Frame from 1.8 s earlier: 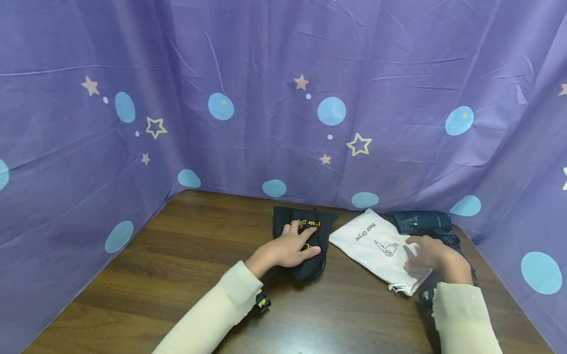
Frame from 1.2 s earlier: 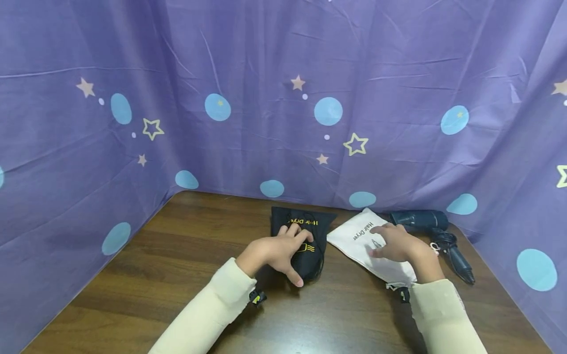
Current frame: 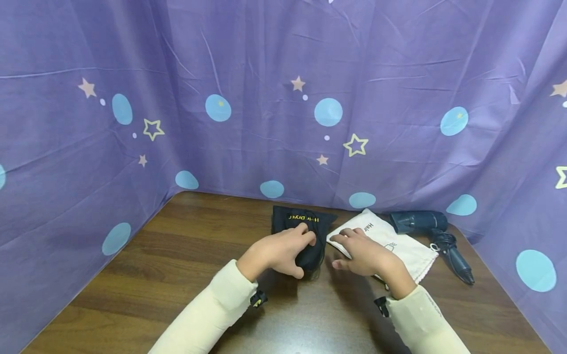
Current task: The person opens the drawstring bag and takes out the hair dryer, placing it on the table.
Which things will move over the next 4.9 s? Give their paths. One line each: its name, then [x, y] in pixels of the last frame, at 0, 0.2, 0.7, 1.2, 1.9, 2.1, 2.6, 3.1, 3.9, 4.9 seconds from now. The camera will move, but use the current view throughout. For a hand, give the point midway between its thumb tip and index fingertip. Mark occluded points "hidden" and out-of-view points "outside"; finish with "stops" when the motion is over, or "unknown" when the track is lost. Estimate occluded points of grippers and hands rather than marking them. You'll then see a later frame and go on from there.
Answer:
black drawstring bag with yellow print: [302, 239] [303, 236] [308, 228] [308, 225] [312, 222] [312, 222] [312, 221] [313, 221] [315, 221] [318, 222]
left hand: [301, 259] [301, 251] [302, 237] [304, 235] [304, 223] [306, 219] [303, 220] [304, 220] [304, 223] [305, 226]
right hand: [325, 252] [321, 248] [311, 237] [311, 231] [317, 220] [318, 218] [318, 223] [317, 224] [320, 226] [323, 226]

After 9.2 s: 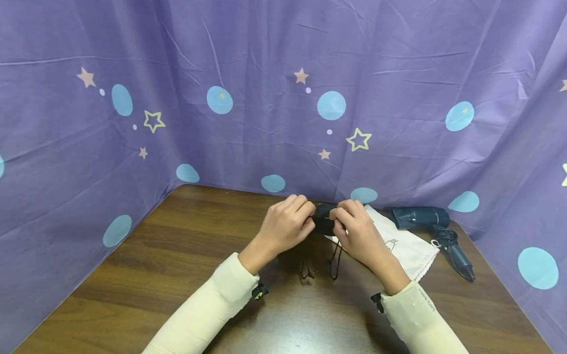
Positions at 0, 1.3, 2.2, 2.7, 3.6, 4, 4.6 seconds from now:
left hand: [301, 215] [292, 212] [287, 209] [288, 210] [282, 209] [280, 208] [278, 205]
right hand: [328, 219] [333, 216] [334, 219] [337, 217] [344, 214] stops

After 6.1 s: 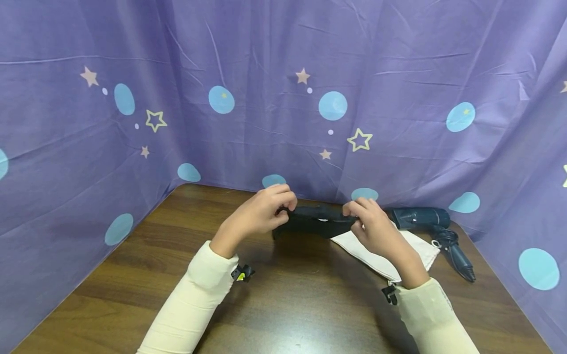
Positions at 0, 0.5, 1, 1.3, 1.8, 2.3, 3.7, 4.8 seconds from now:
black drawstring bag with yellow print: [313, 221] [313, 225] [311, 224] [309, 229] [308, 240] [307, 237] [307, 230] [306, 230]
left hand: [279, 211] [281, 220] [280, 228] [283, 239] [286, 262] [283, 255] [283, 232] [278, 222]
right hand: [345, 218] [343, 223] [338, 227] [338, 238] [337, 263] [339, 260] [303, 257] [302, 256]

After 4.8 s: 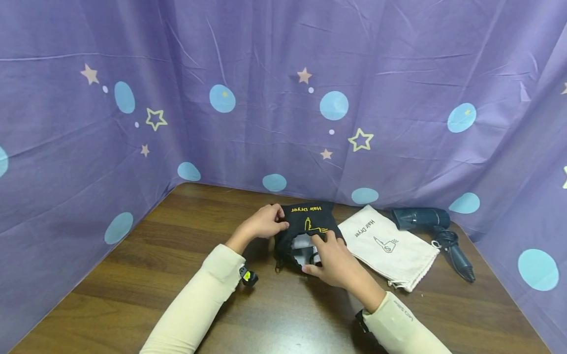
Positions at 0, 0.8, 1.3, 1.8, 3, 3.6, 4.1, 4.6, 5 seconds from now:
white hair dryer with black cord: [307, 250] [314, 250] [317, 249] [319, 252] [330, 251] [333, 250] stops
left hand: [279, 221] [263, 218] [257, 222] [254, 219] [250, 211] [258, 225] [257, 222] [251, 221] [249, 225]
right hand: [302, 256] [314, 253] [317, 251] [322, 253] [335, 247] [338, 247] [340, 247] [342, 248] [343, 251]

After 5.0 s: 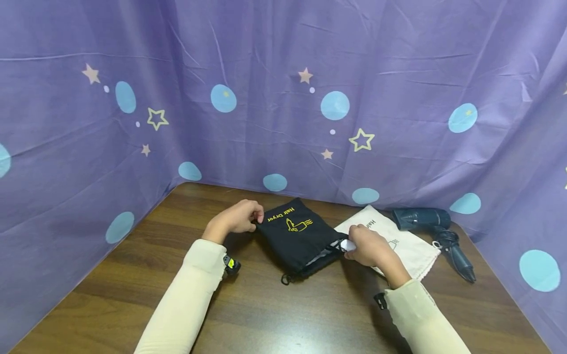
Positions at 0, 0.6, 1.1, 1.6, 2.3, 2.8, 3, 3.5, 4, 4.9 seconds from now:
black drawstring bag with yellow print: [298, 236] [300, 237] [297, 234] [295, 237] [292, 243] [289, 246] [288, 246] [285, 246] [276, 244] [275, 247]
white hair dryer with black cord: [335, 248] [336, 249] [332, 251] [335, 246] [338, 241] [338, 239] [338, 238] [334, 237] [322, 234] [319, 235]
left hand: [250, 225] [255, 230] [251, 226] [247, 235] [288, 214] [286, 215] [286, 216] [281, 214] [269, 208] [276, 216]
right hand: [344, 251] [344, 253] [348, 255] [343, 247] [337, 239] [334, 237] [334, 237] [334, 237] stops

